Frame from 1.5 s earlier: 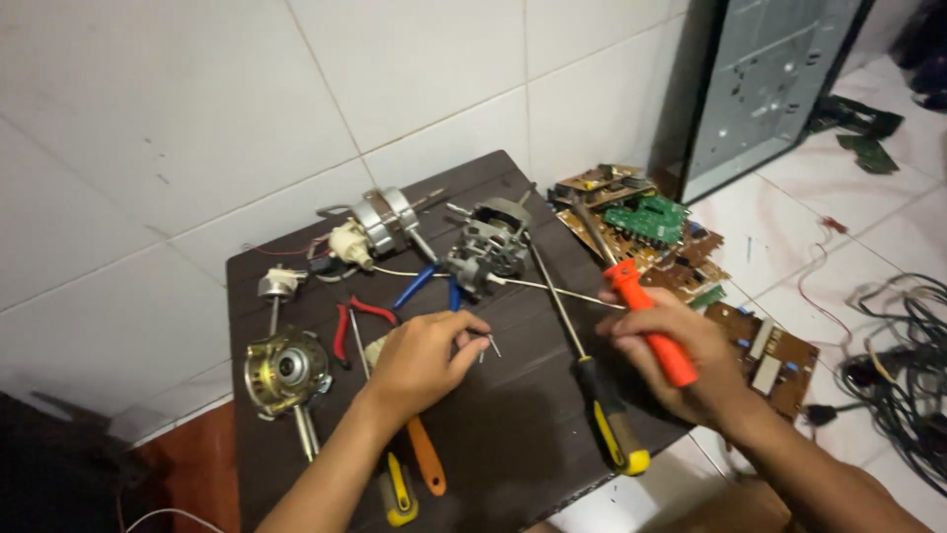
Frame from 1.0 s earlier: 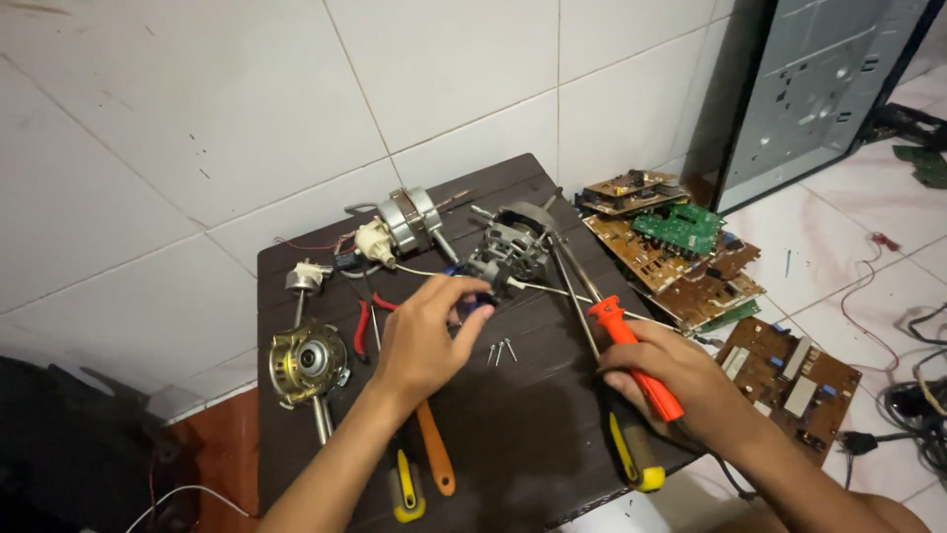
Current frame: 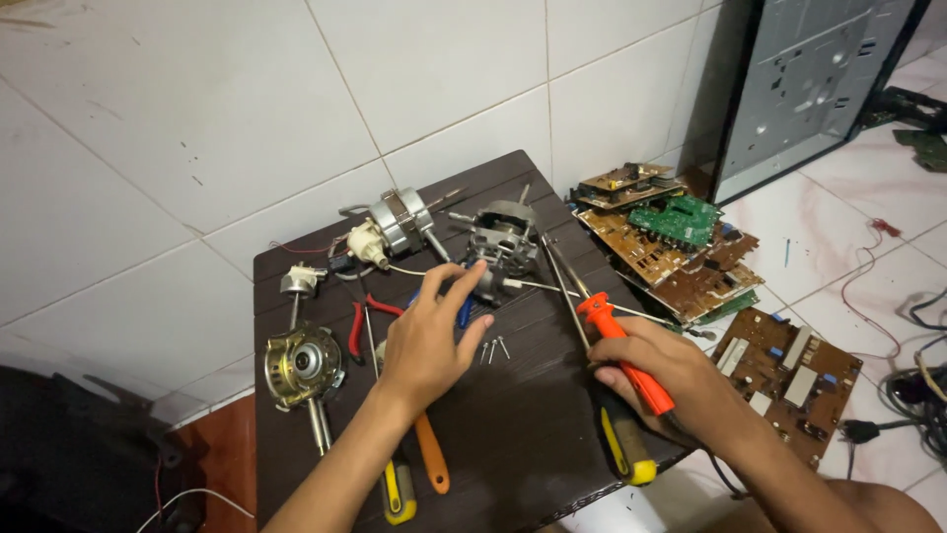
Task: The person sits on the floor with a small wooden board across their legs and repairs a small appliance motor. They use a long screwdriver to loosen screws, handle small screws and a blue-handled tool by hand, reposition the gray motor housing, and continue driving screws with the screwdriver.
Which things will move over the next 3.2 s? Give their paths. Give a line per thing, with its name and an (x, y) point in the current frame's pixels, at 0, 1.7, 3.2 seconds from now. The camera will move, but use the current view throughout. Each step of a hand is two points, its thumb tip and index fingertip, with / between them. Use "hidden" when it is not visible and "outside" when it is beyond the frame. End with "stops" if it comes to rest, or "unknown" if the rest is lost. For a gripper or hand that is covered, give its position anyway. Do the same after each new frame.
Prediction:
orange-handled soldering iron: (607, 324) hidden outside
left hand: (489, 323)/(479, 268) (502, 303)/(503, 193) (509, 316)/(508, 199)

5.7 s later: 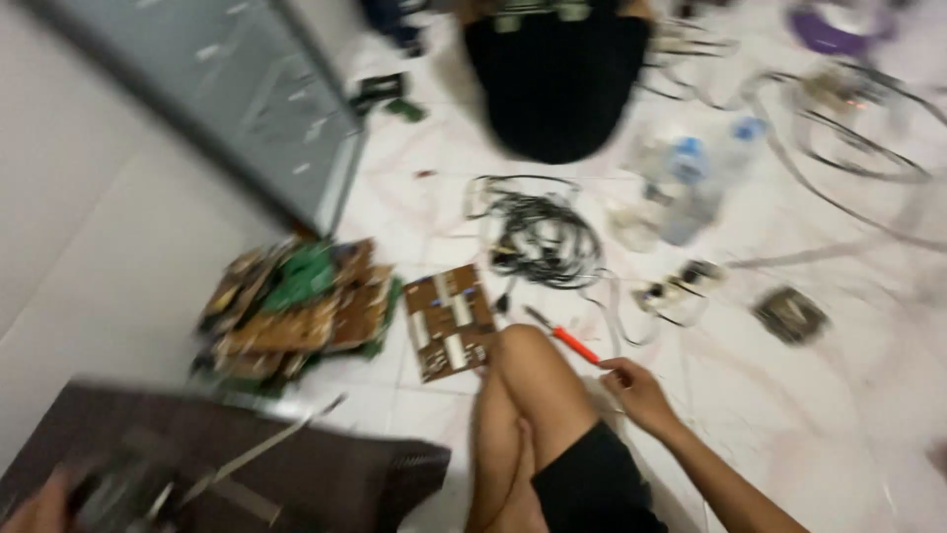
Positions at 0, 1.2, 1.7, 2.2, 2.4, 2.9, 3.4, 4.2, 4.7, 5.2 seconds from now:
long black and yellow screwdriver: hidden (299, 505) (427, 425) (449, 441) (429, 445) (423, 456) (425, 454) (428, 458) (431, 454) (397, 471)
gray motor housing with gearbox: (126, 496) (128, 510) (111, 514) (110, 520) (96, 532) (129, 505) (139, 518) (148, 506) (147, 509) (157, 493)
left hand: (181, 502)/(72, 445) (192, 525)/(55, 511) outside/(41, 529) outside outside (132, 504)/(78, 461) (148, 495)/(102, 461) (136, 478)/(112, 457) (125, 485)/(110, 464) (132, 473)/(108, 458)
right hand: (605, 376)/(601, 366) outside/(316, 481) (484, 458)/(454, 428) (507, 452)/(484, 426) (489, 464)/(466, 438) (478, 477)/(455, 446) (482, 479)/(462, 449) (484, 483)/(463, 452) (496, 452)/(475, 464) (463, 511)/(428, 453)

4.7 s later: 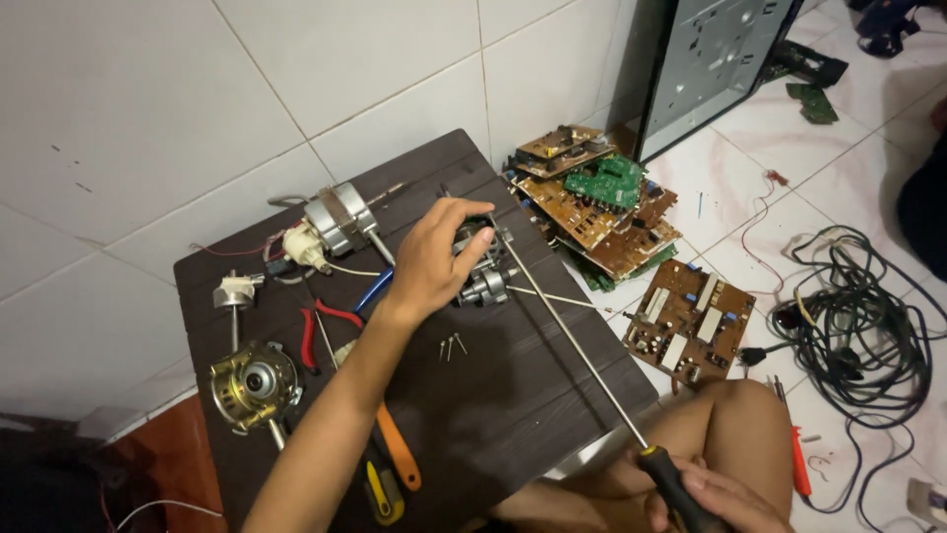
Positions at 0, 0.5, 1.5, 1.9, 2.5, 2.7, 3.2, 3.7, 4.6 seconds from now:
long black and yellow screwdriver: (624, 416) (633, 411) (668, 367) (675, 354) (686, 338) (700, 338) stops
left hand: (488, 233)/(485, 209) (492, 228)/(482, 204) (471, 219)/(472, 198) (470, 219)/(469, 200) (472, 216)/(468, 198) (474, 218)/(470, 200) (473, 218)/(469, 196) stops
right hand: (701, 480)/(656, 464) (682, 505)/(679, 427) (744, 465)/(791, 404) (797, 445)/(785, 401) (812, 411)/(806, 397) (804, 410)/(816, 383) (816, 418)/(842, 394) (798, 424)/(839, 391) (777, 427)/(844, 398)

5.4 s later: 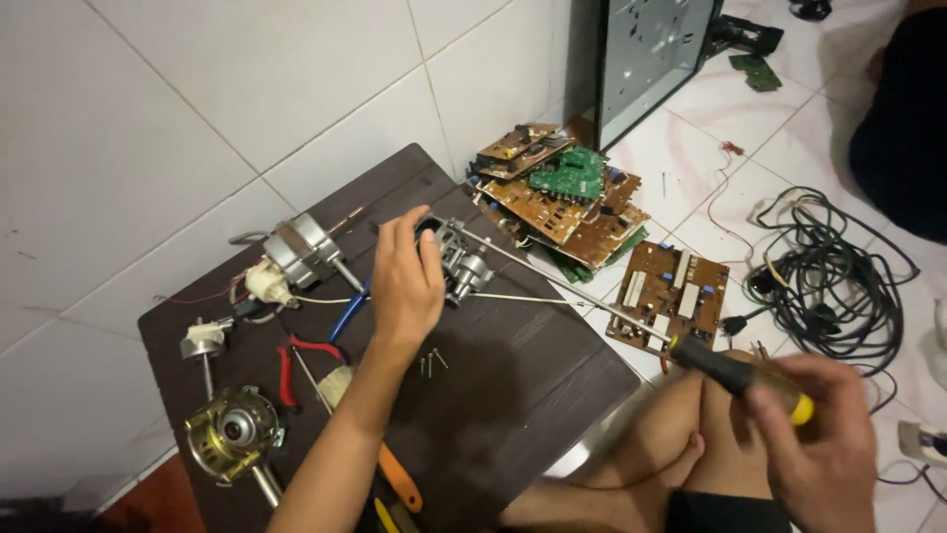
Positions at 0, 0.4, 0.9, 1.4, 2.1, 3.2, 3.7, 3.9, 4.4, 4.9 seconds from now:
long black and yellow screwdriver: (648, 330) (651, 323) (638, 341) (626, 358) (657, 320) (710, 354) (565, 393) (554, 392) stops
left hand: (426, 230)/(421, 207) (427, 233)/(421, 208) (427, 232)/(435, 210) (426, 231)/(433, 210) (427, 231)/(435, 213) (427, 231)/(436, 213) (429, 229)/(442, 214) stops
right hand: (756, 390)/(790, 359) (751, 395)/(796, 370) (724, 393)/(757, 356) (715, 389)/(720, 362) (766, 386)/(793, 356) (843, 398)/(842, 382) (661, 372)/(657, 361) (630, 380)/(634, 355) (610, 328)/(609, 305) (468, 237)/(479, 234)

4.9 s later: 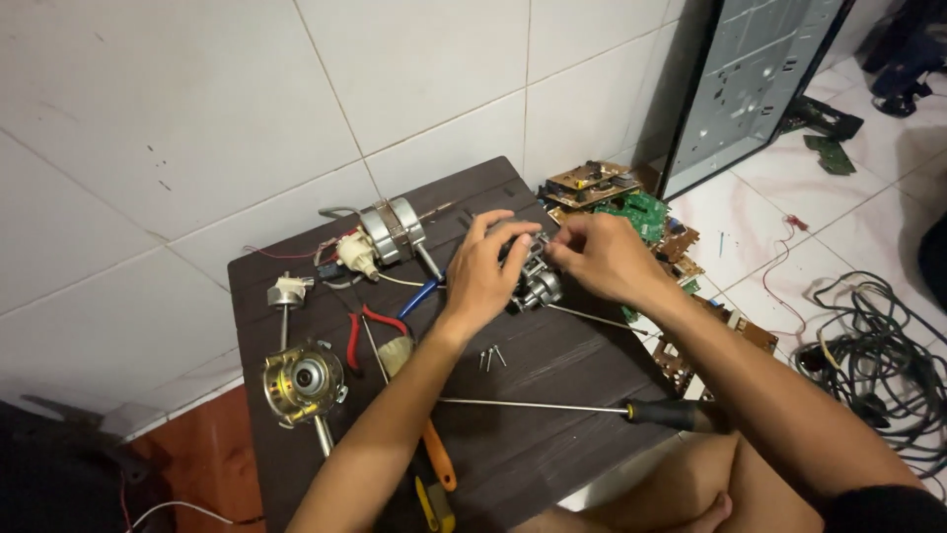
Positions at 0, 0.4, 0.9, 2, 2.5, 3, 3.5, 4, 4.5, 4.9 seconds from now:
long black and yellow screwdriver: (605, 410) (605, 410) (605, 410) (698, 459) (670, 411) (667, 407) (649, 417) (634, 418) stops
gray motor housing with gearbox: (531, 271) (536, 267) (524, 262) (527, 275) (514, 224) (518, 246) (520, 251) (514, 259) stops
small dark screw: (546, 246) (546, 290) (546, 351) stops
left hand: (524, 239)/(533, 229) (528, 239)/(529, 214) (497, 265)/(495, 227) (568, 287)/(523, 215) (536, 252)/(472, 160) (540, 286)/(505, 201) (530, 314)/(497, 223) (484, 254)/(475, 247) (477, 251)/(469, 252) (471, 253)/(462, 253)
right hand: (552, 250)/(561, 250) (583, 295)/(586, 292) (649, 413)/(665, 363) (766, 507)/(782, 471) (714, 487)/(723, 464) (713, 482)/(724, 459) (699, 489)/(709, 462) (690, 483)/(695, 460) stops

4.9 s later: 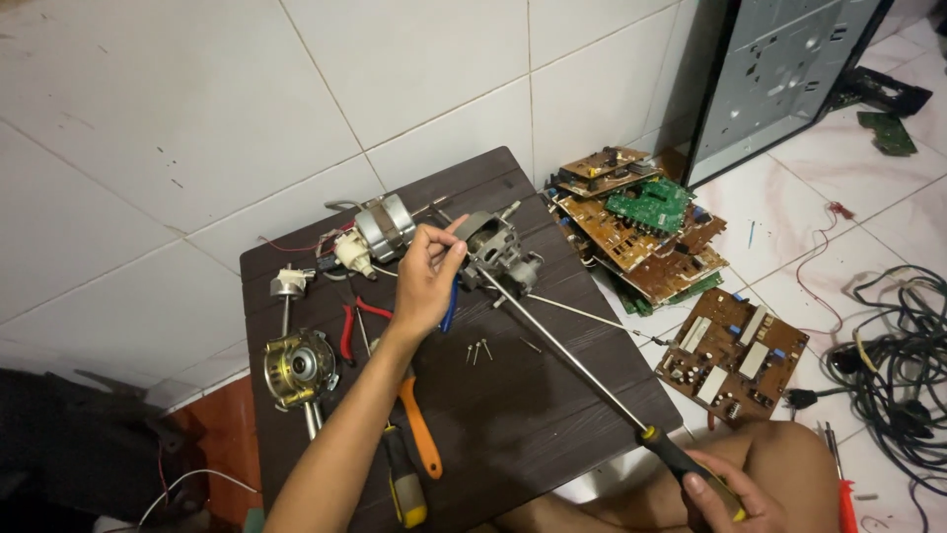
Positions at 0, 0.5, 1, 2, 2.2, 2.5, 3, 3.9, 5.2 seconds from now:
long black and yellow screwdriver: (629, 416) (634, 419) (641, 418) (674, 398) (671, 402) (675, 387) (683, 391) stops
right hand: (691, 479)/(688, 460) (695, 479)/(691, 464) (736, 474)/(695, 479) (745, 476)/(799, 448) (771, 462)/(776, 442) (823, 459)/(794, 432) (764, 461)/(812, 432) (787, 470)/(832, 440) (773, 473)/(818, 441)

